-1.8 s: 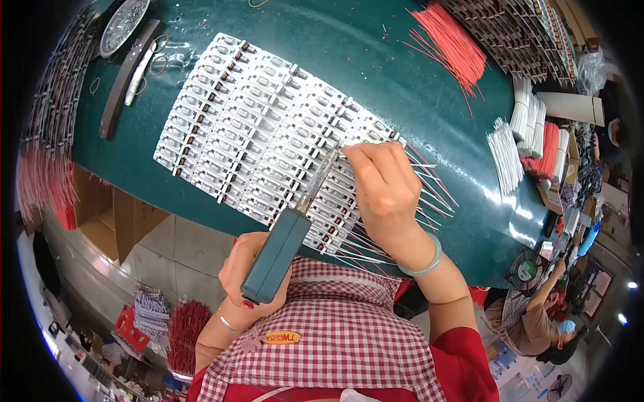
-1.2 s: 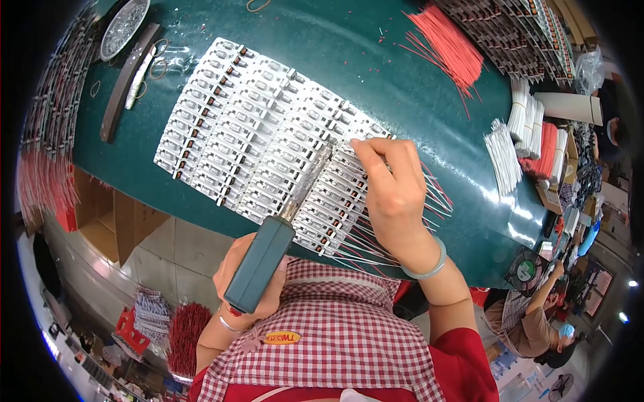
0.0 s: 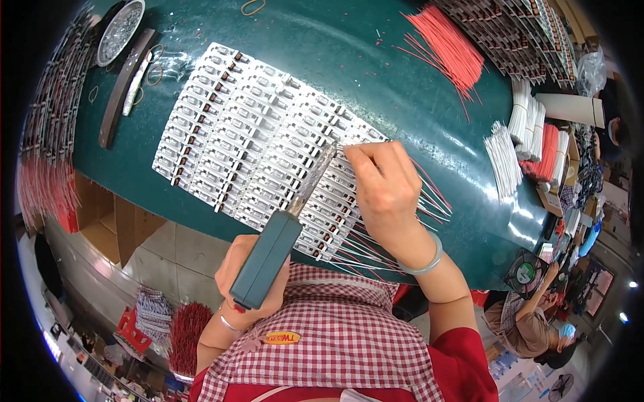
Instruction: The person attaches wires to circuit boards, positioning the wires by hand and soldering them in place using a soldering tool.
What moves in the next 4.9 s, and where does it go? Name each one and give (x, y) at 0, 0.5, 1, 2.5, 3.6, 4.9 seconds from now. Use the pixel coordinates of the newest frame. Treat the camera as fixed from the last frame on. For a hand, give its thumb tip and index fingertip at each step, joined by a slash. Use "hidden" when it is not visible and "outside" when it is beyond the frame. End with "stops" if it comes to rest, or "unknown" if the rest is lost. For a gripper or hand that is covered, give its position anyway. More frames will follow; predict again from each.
dark green soldering gun: (274, 247) (275, 242) (283, 231) (276, 224) (232, 218) (228, 209)
left hand: (282, 256)/(280, 243) (285, 252)/(276, 236) (287, 244)/(286, 233) (287, 242)/(283, 232) (259, 235)/(241, 209) (253, 225)/(236, 205)
right hand: (358, 169)/(353, 150) (367, 161)/(360, 142) (363, 162)/(359, 140) (369, 141)/(364, 129) (400, 113)/(404, 91) (447, 59)/(442, 58)

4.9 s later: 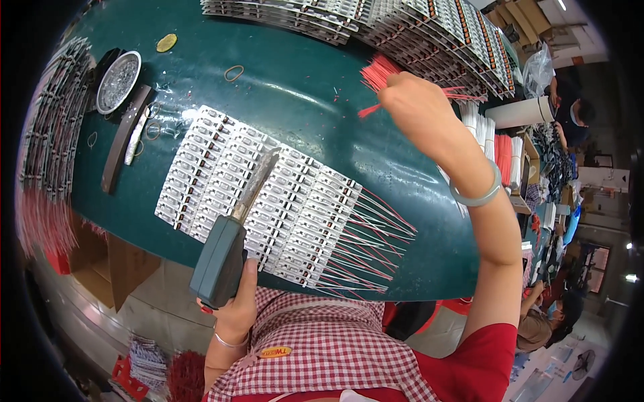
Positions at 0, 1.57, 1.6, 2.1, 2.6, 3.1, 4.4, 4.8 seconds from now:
dark green soldering gun: (223, 249) (253, 245) (255, 245) (273, 240) (259, 247) (261, 255) (256, 264) (264, 261)
small bunch of red wires: (404, 99) (364, 183) (364, 183) (361, 183) (361, 184) (358, 190) (355, 197) (354, 198)
left hand: (245, 262)/(230, 245) (270, 265)/(258, 252) (271, 265)/(260, 252) (285, 257)/(276, 247) (279, 263)/(269, 250) (275, 270)/(265, 256) (270, 276)/(261, 262) (274, 276)/(265, 265)
right hand: (395, 102)/(391, 102) (344, 185)/(336, 170) (344, 186)/(335, 170) (340, 191)/(333, 168) (339, 192)/(333, 170) (337, 196)/(328, 178) (334, 204)/(324, 186) (333, 204)/(323, 183)

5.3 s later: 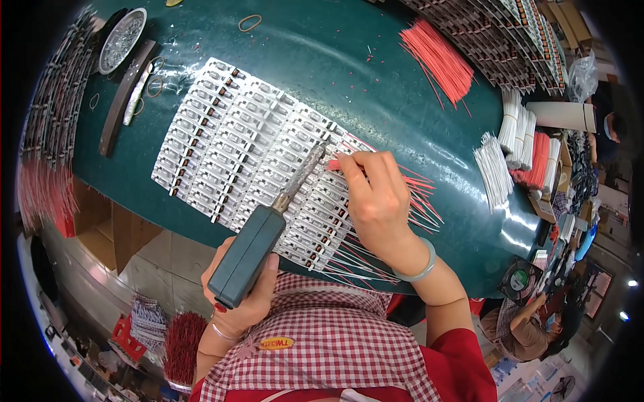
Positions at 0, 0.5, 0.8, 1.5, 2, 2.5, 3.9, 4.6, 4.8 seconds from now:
dark green soldering gun: (255, 244) (261, 246) (266, 245) (252, 254) (259, 255) (259, 256) (208, 251) (256, 263) (261, 261)
small bunch of red wires: (378, 176) (374, 182) (374, 183) (374, 184) (370, 192) (370, 192) (368, 191) (363, 200) (363, 200)
left hand: (272, 259)/(261, 243) (273, 264)/(263, 248) (275, 263)/(265, 250) (269, 269)/(258, 253) (270, 271)/(260, 255) (270, 268)/(259, 259) (249, 278)/(230, 247) (270, 279)/(263, 266) (272, 277)/(266, 267)
right hand: (351, 181)/(347, 155) (347, 191)/(342, 163) (347, 191)/(342, 162) (349, 191)/(344, 164) (347, 196)/(336, 178) (343, 199)/(339, 176) (341, 197)/(337, 174) (337, 206)/(334, 183) (336, 208)/(331, 183)

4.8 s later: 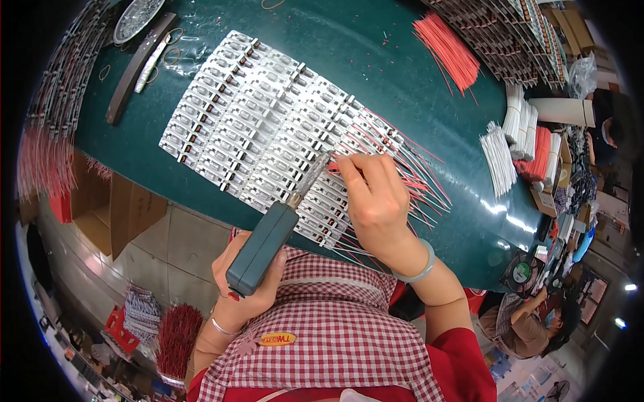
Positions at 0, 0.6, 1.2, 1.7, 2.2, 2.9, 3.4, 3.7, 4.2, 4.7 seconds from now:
dark green soldering gun: (269, 238) (258, 248) (267, 249) (257, 254) (259, 257) (252, 264) (255, 265) (260, 262) (250, 269) (254, 270)
small bunch of red wires: (377, 176) (377, 176) (372, 183) (372, 184) (367, 192) (364, 191) (361, 199) (361, 199) (359, 199) (355, 206)
left hand: (279, 256)/(274, 244) (271, 267)/(265, 247) (276, 264)/(270, 251) (270, 271)/(265, 255) (270, 272)/(263, 257) (268, 275)/(261, 263) (266, 279)/(259, 265) (269, 276)/(262, 264) (265, 283)/(257, 269) (264, 283)/(257, 271)
right hand: (349, 184)/(346, 157) (351, 184)/(348, 160) (345, 190)/(343, 165) (347, 190)/(343, 165) (340, 198)/(335, 175) (339, 198)/(335, 173) (336, 206)/(329, 182) (336, 205)/(330, 180) (336, 203)/(332, 179) (330, 211)/(323, 189)

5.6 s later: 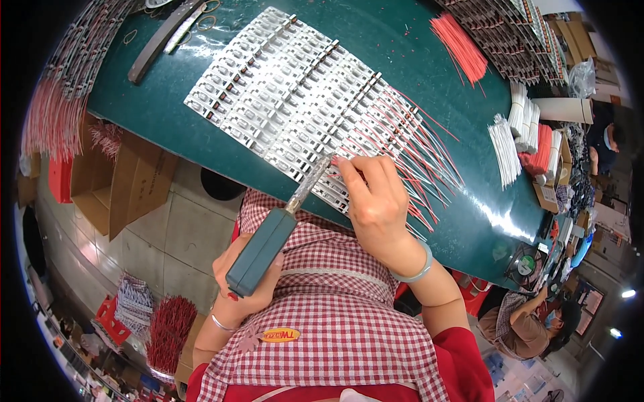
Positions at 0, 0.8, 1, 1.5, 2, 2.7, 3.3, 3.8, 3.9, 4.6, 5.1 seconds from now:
dark green soldering gun: (267, 243) (263, 249) (266, 247) (254, 252) (257, 255) (250, 258) (253, 261) (257, 259) (250, 263) (217, 254) (227, 245)
small bunch of red wires: (376, 177) (370, 184) (370, 184) (369, 184) (365, 189) (364, 188) (358, 196) (357, 197) (357, 197) (325, 174) (315, 165)
left hand: (276, 259)/(270, 246) (273, 264)/(266, 247) (274, 262)/(268, 247) (268, 268)/(262, 254) (268, 271)/(262, 256) (265, 273)/(258, 258) (263, 278)/(258, 263) (266, 275)/(260, 262) (265, 278)/(258, 264) (241, 266)/(228, 243) (245, 258)/(236, 246)
right hand: (350, 183)/(347, 160) (347, 186)/(338, 168) (345, 192)/(342, 168) (345, 192)/(342, 169) (342, 192)/(333, 176) (342, 191)/(332, 176) (337, 199)/(327, 184) (336, 197)/(327, 184) (336, 197)/(326, 184) (307, 178)/(293, 161) (298, 170)/(286, 154)

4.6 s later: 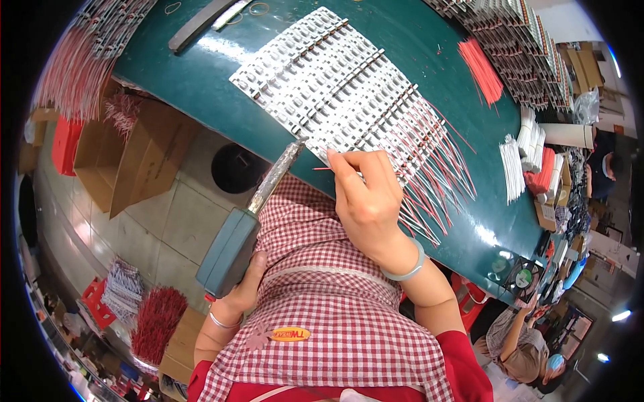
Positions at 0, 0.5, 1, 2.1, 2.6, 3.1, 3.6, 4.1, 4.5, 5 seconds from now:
dark green soldering gun: (234, 240) (246, 232) (247, 235) (250, 230) (249, 230) (228, 214) (226, 152) (242, 139) (248, 145) (263, 143)
small bunch of red wires: (360, 169) (350, 159) (349, 159) (354, 152) (356, 153) hidden hidden hidden hidden hidden
left hand: (258, 255)/(248, 230) (264, 247)/(256, 234) (265, 249)/(259, 237) (266, 243)/(259, 229) (267, 247)/(260, 232) (255, 231)/(239, 202) (257, 177)/(250, 150) (277, 163)/(261, 136) (283, 165)/(264, 140) (296, 161)/(275, 131)
right hand: (341, 172)/(333, 152) (332, 163)/(325, 146) (330, 166)/(326, 144) (334, 152)/(331, 135) (335, 153)/(333, 138) (352, 156)/(355, 133) (374, 185)/(378, 160) (462, 85)/(471, 73) (462, 73)/(463, 71) (480, 75)/(477, 70)

